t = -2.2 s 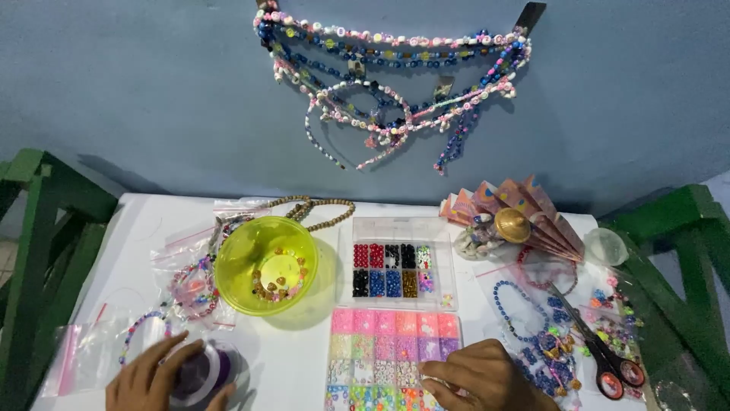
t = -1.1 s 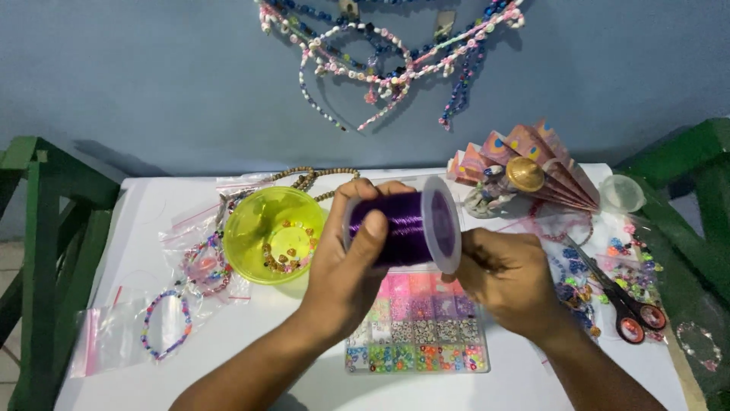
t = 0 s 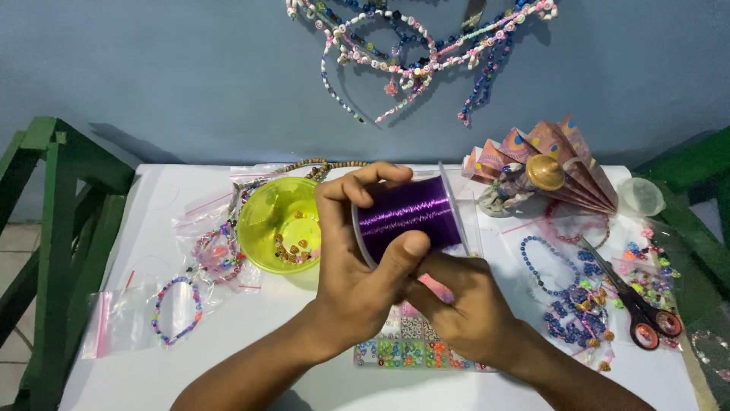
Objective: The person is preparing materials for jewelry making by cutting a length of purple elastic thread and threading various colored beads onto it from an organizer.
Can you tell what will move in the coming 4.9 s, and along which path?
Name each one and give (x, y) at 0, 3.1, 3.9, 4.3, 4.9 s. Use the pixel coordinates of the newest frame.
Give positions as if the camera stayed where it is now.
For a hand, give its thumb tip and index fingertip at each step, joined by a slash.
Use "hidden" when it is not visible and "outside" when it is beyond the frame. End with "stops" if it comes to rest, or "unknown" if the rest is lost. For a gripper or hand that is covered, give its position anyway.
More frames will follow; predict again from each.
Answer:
spool of purple elastic thread: (407, 219) (396, 219) (428, 386) (364, 280) (386, 306)
left hand: (413, 235)/(368, 207) (423, 239)/(390, 194) outside/(478, 374) (373, 287)/(371, 227) (390, 324)/(370, 271)

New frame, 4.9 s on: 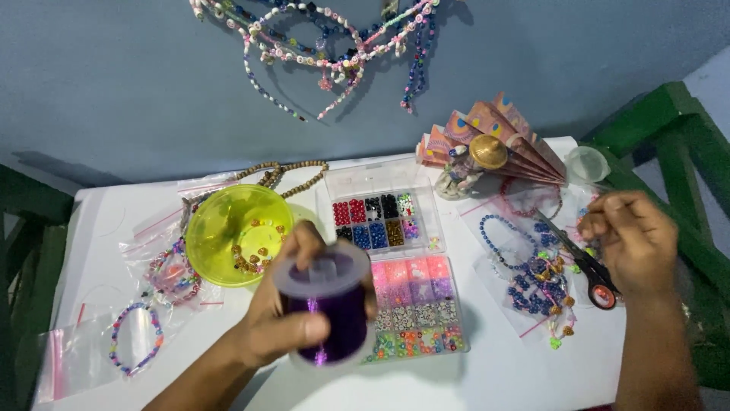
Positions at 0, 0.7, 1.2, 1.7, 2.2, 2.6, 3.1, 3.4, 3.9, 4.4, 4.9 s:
spool of purple elastic thread: (325, 306) (329, 317) (332, 285) (345, 297) (351, 308) (357, 307) (361, 307) (357, 305) (349, 301) (339, 298) (359, 306)
black and red scissors: (583, 261) (583, 261) (583, 262) (596, 384) (457, 359) (455, 335) (456, 338) (455, 341) (453, 345) (450, 346) (453, 337)
left hand: (326, 324)/(309, 271) (326, 323)/(316, 264) (336, 288)/(328, 237) (348, 313)/(357, 236) (356, 334)/(371, 217) (358, 325)/(370, 194) (366, 324)/(385, 211) (357, 319)/(382, 210) (349, 314)/(375, 210) (334, 310)/(359, 205) (359, 322)/(383, 223)
right hand: (611, 204)/(596, 210) (635, 208)/(622, 215) (600, 294)/(598, 263) (625, 384)/(596, 382) (479, 388)/(457, 361) (474, 370)/(445, 341) (473, 385)/(448, 346) (474, 335)/(440, 354) (511, 378)/(459, 359) (513, 370)/(452, 364) (488, 385)/(447, 349)

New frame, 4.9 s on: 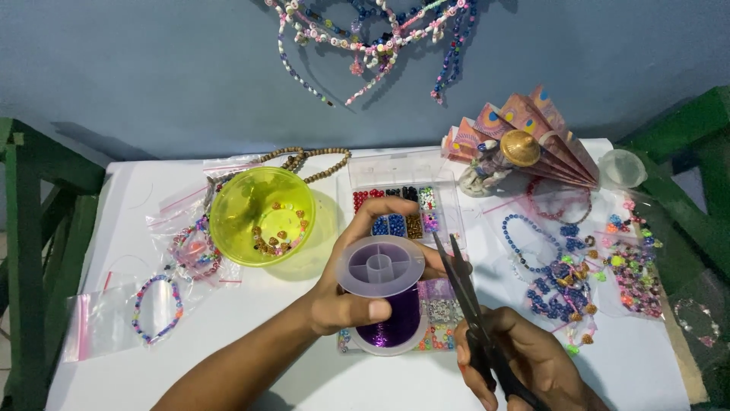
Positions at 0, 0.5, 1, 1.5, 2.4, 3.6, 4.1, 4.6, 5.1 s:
spool of purple elastic thread: (384, 295) (377, 290) (375, 290) (402, 331) (295, 325) (235, 335) (245, 326) stops
black and red scissors: (479, 333) (567, 355) (604, 280) stops
thin length of elastic thread: hidden hidden hidden hidden hidden (484, 249) (483, 242) (422, 243) (425, 236)
left hand: (385, 310)/(412, 213) (378, 304)/(404, 210) (365, 305)/(395, 209) (386, 375)/(439, 267) (305, 370)/(350, 268) (257, 348)/(272, 301) (402, 407)/(409, 375) (410, 224)/(427, 226) (428, 246)/(442, 246)
right hand: (512, 385)/(467, 346) (549, 329)/(535, 352) (613, 315)/(620, 296) (469, 325)/(427, 272) (513, 272)/(483, 266) (507, 236)/(498, 232) (491, 242)/(494, 235) (432, 257)/(432, 245) (424, 233)/(423, 228)

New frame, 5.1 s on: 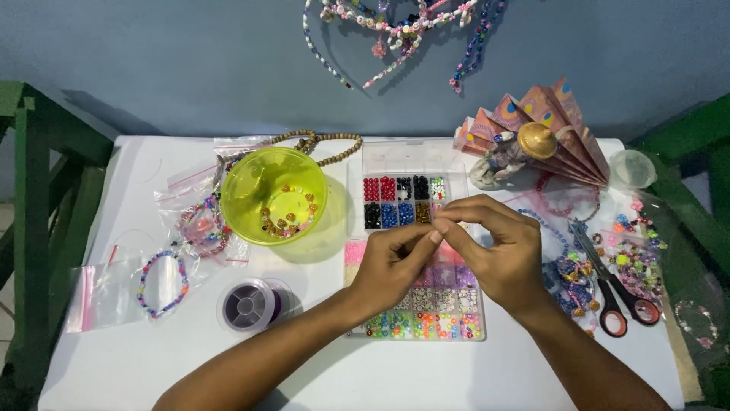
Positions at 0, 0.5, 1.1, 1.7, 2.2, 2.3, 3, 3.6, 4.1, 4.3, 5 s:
thin length of elastic thread: (437, 225) (437, 214) (439, 237) (441, 238) (452, 224) (456, 223) (444, 226) (444, 224) (443, 229) (443, 235) (442, 226)
left hand: (439, 236)/(453, 236) (424, 225)/(438, 209) (446, 248)/(458, 242) (440, 243)/(438, 251) (444, 218)/(448, 202) (442, 222)/(440, 199) (441, 227)/(442, 218) (438, 226)/(438, 220) (435, 220)/(442, 213) (437, 228)/(441, 224) (432, 221)/(437, 217)
right hand: (437, 222)/(436, 217) (457, 224)/(473, 217) (437, 236)/(438, 232) (450, 245)/(445, 244) (461, 228)/(462, 229) (468, 223)/(469, 226) (452, 229)/(451, 225) (454, 227)/(455, 221) (456, 238)/(448, 235) (455, 238)/(446, 236) (452, 233)/(448, 227)

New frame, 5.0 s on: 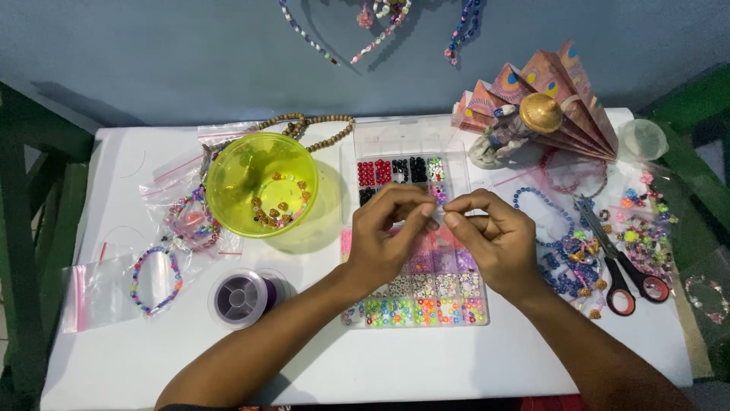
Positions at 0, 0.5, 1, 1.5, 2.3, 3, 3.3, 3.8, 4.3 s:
thin length of elastic thread: (440, 209) (437, 204) (439, 211) (436, 203) (401, 191) (423, 206) (426, 213) (432, 239) (440, 220)
left hand: (429, 204)/(434, 200) (419, 197)/(425, 189) (430, 208)/(435, 199) (402, 191)/(411, 196) (392, 189)/(396, 189) (409, 197)/(413, 197) (414, 205)/(421, 211) (435, 217)/(462, 246) (430, 210)/(437, 218)
right hand: (451, 215)/(446, 210) (451, 214)/(451, 205) (454, 220)/(453, 210) (464, 208)/(462, 206) (640, 212)/(650, 177) (434, 214)/(423, 209) (436, 224)/(434, 215) (430, 245)/(426, 245) (447, 235)/(444, 230)

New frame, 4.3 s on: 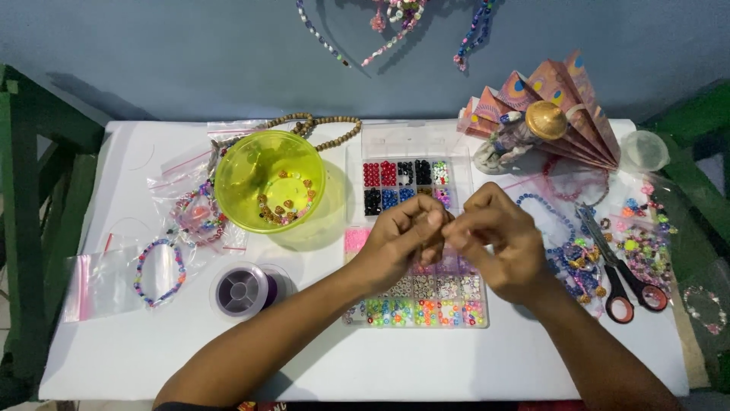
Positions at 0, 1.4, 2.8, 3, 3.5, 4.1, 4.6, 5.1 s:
thin length of elastic thread: (445, 223) (438, 211) (430, 221) (429, 223) (439, 221) (436, 221) (439, 221) (443, 221)
left hand: (435, 213)/(442, 221) (428, 214)/(431, 214) (420, 207)/(418, 215) (422, 215)/(415, 227) (435, 227)/(431, 233) (434, 221)/(435, 219) (432, 221)/(435, 217) (437, 224)/(441, 219)
right hand: (452, 237)/(449, 232) (448, 212)/(453, 202) (436, 227)/(441, 226) (435, 221)/(444, 221) (445, 223)/(449, 213) (437, 221)/(437, 219) (447, 221)/(442, 227) (449, 223)/(446, 229)

